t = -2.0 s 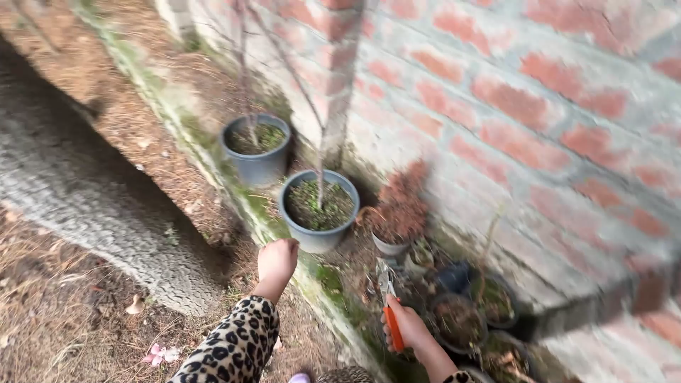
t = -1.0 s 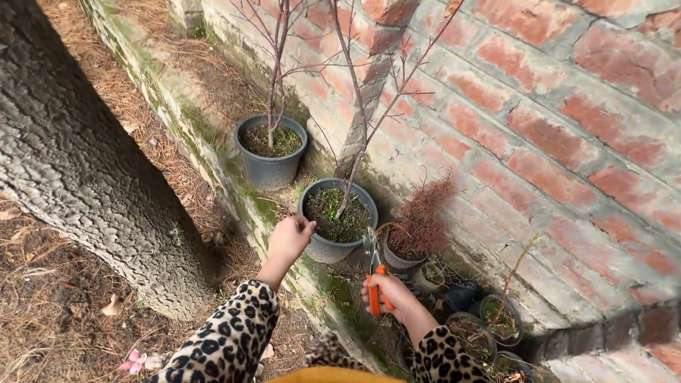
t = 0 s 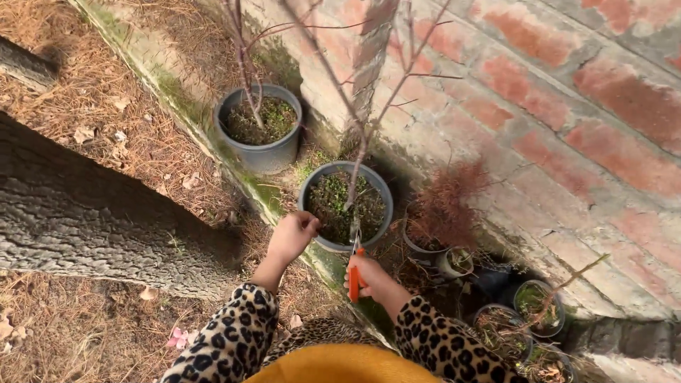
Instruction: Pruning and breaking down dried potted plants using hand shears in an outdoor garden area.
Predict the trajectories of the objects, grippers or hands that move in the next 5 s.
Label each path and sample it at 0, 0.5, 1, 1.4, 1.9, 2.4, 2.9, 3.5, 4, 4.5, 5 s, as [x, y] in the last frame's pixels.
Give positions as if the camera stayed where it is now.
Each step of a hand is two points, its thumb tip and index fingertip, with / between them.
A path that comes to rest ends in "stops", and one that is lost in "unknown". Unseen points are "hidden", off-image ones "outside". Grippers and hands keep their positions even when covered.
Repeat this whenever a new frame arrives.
orange-handled pruning shears: [355, 255] [333, 247] [323, 240] [326, 233] [340, 241] [353, 242] [378, 251] [373, 234] [375, 231] [378, 235] [385, 230]
left hand: [319, 225]/[322, 231] [268, 239]/[274, 244] [273, 228]/[276, 234] [273, 225]/[277, 230] [287, 224]/[290, 229] [313, 230]/[316, 234] [328, 236]/[328, 241] [339, 229]/[340, 233] [349, 226]/[348, 229] [345, 222]/[346, 226] [340, 222]/[333, 234]
right hand: [348, 266]/[348, 270] [316, 251]/[329, 259] [305, 238]/[319, 250] [311, 231]/[321, 243] [327, 244]/[335, 251] [339, 243]/[338, 247] [367, 267]/[374, 262] [367, 245]/[374, 244] [373, 239]/[377, 246] [365, 239]/[369, 250] [376, 246]/[380, 244]

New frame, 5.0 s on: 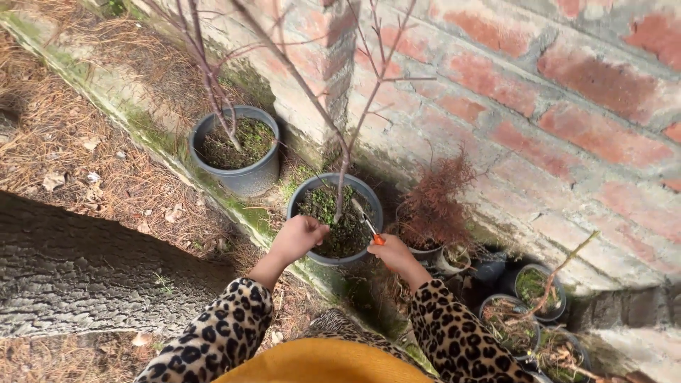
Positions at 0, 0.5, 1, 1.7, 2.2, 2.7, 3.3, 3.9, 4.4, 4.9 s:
orange-handled pruning shears: [373, 234] [357, 254] [297, 245] [240, 208] [244, 154] [242, 146] [238, 173] [212, 250] [266, 283] [342, 311]
left hand: [327, 233]/[322, 246] [271, 211]/[272, 224] [213, 216]/[203, 244] [154, 237]/[161, 244] [122, 203]/[133, 211] [151, 203]/[159, 208] [156, 210]/[163, 215] [177, 230]/[179, 229] [169, 250]/[169, 275] [264, 253]/[262, 276]
right hand: [367, 251]/[371, 249] [351, 267]/[354, 268] [286, 257]/[291, 255] [226, 219]/[237, 221] [233, 165]/[242, 167] [229, 154]/[243, 158] [234, 190]/[252, 186] [215, 268]/[225, 236] [259, 307]/[267, 292] [327, 329]/[354, 306]

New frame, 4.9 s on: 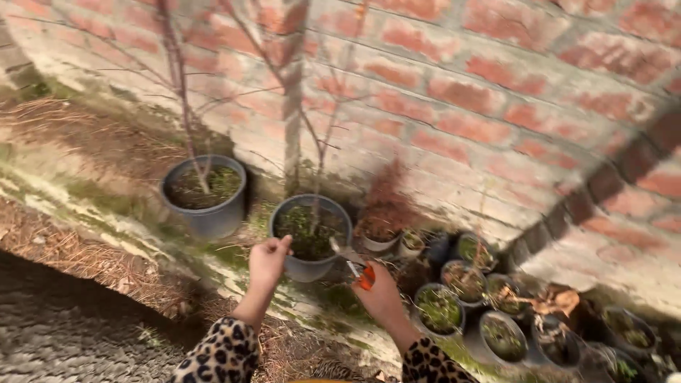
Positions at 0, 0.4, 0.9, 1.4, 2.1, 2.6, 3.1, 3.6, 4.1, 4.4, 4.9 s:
orange-handled pruning shears: [358, 268] [459, 294] [461, 296] [433, 253] [434, 235] [447, 232] [433, 260] [428, 262] [421, 254] [408, 252] [402, 240]
thin dried brown twig: hidden [371, 225] [371, 225] [371, 225] hidden hidden hidden [361, 242] [389, 233] [370, 233] [368, 231]
left hand: [289, 236]/[291, 256] [388, 258]/[391, 264] [412, 266]/[417, 272] [398, 234]/[403, 241] [400, 222]/[405, 228] [388, 225]/[391, 229] [391, 226]/[380, 203] [363, 252]/[361, 253] [398, 224]/[380, 232] [370, 231]/[366, 236] [366, 230]/[365, 234]
right hand: [351, 282]/[364, 265] [452, 305]/[464, 296] [458, 308]/[465, 299] [430, 261]/[446, 259] [430, 243]/[444, 241] [441, 233]/[445, 239] [430, 266]/[431, 271] [425, 267]/[426, 276] [432, 268]/[421, 262] [418, 266]/[408, 262] [413, 252]/[401, 257]

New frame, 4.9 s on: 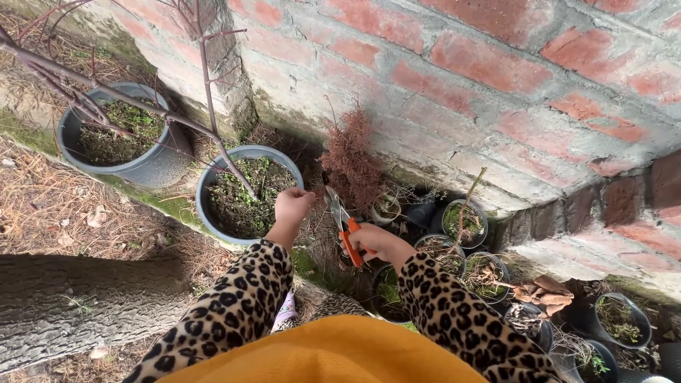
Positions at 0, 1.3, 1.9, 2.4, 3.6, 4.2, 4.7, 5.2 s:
orange-handled pruning shears: [345, 226] [364, 238] [345, 222] [346, 214] [384, 244] [368, 235] [370, 205] [350, 188]
thin dried brown twig: [318, 196] [335, 207] [322, 194] [324, 194] [318, 233] hidden hidden hidden
left hand: [313, 197]/[312, 201] [332, 203]/[324, 204] [317, 198]/[318, 201] [321, 200]/[320, 202] [309, 232]/[310, 231] [309, 211]/[313, 225] [320, 177]/[321, 181] [312, 176]/[316, 181]
right hand: [352, 247]/[341, 247] [360, 253]/[362, 259] [338, 233]/[340, 235] [341, 223]/[345, 220] [389, 267]/[394, 250] [360, 252]/[352, 243] [367, 196]/[356, 206] [349, 186]/[330, 195]

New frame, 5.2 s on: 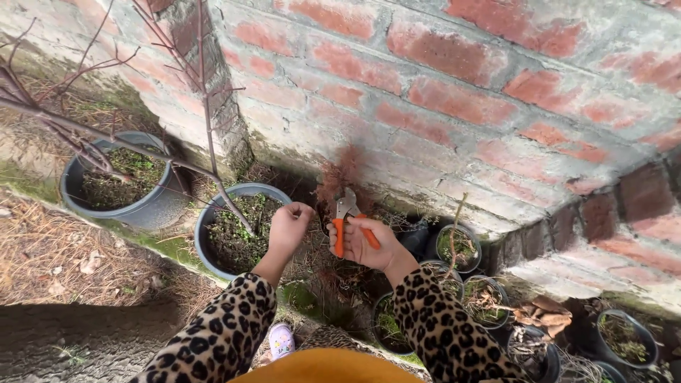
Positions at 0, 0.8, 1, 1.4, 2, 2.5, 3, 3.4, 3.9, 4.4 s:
orange-handled pruning shears: [349, 220] [339, 215] [342, 220] [338, 227] [339, 226] [333, 232] [371, 256] [384, 266] [336, 274] [335, 283]
dried reddish-brown foliage sprig: hidden [333, 180] [333, 180] [333, 180] [333, 180] [333, 180] [333, 180] [331, 202] [238, 269] hidden
left hand: [312, 211]/[316, 216] [304, 210]/[308, 215] [306, 214]/[312, 219] [342, 195]/[330, 233] [337, 208]/[331, 227] [325, 222]/[327, 235] [338, 213]/[328, 186] [317, 214]/[317, 213] [230, 302]/[227, 300] [237, 294]/[227, 288]
right hand: [348, 219]/[330, 229] [330, 211]/[328, 222] [332, 217]/[330, 228] [323, 227]/[324, 238] [331, 232]/[331, 240] [324, 243]/[329, 253] [356, 263]/[364, 279] [371, 274]/[376, 291] [320, 285]/[323, 292] [325, 307]/[324, 293]

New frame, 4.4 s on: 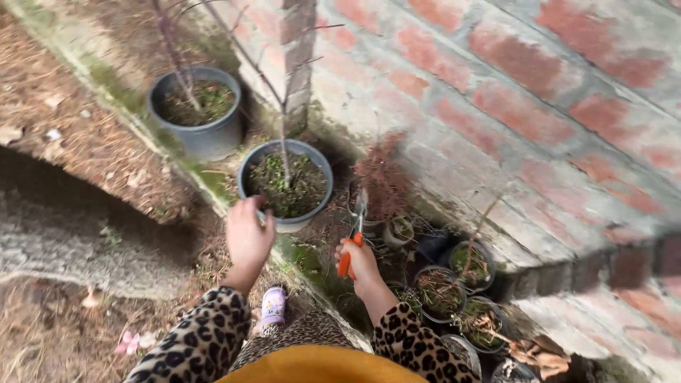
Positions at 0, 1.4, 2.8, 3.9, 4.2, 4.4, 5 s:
orange-handled pruning shears: [354, 236] [364, 203] [378, 217] [312, 233] [324, 225] [334, 228] [349, 231]
left hand: [269, 213]/[264, 205] [364, 211]/[358, 221] [379, 231]/[370, 233] [317, 247]/[311, 245] [327, 238]/[321, 238] [338, 240]/[329, 243] [349, 243]/[336, 245]
right hand: [340, 251]/[341, 243] [386, 245]/[378, 241] [422, 217]/[426, 212] [384, 215]/[395, 218] [388, 232]/[388, 232] [384, 232]/[383, 233] [396, 239]/[396, 239]

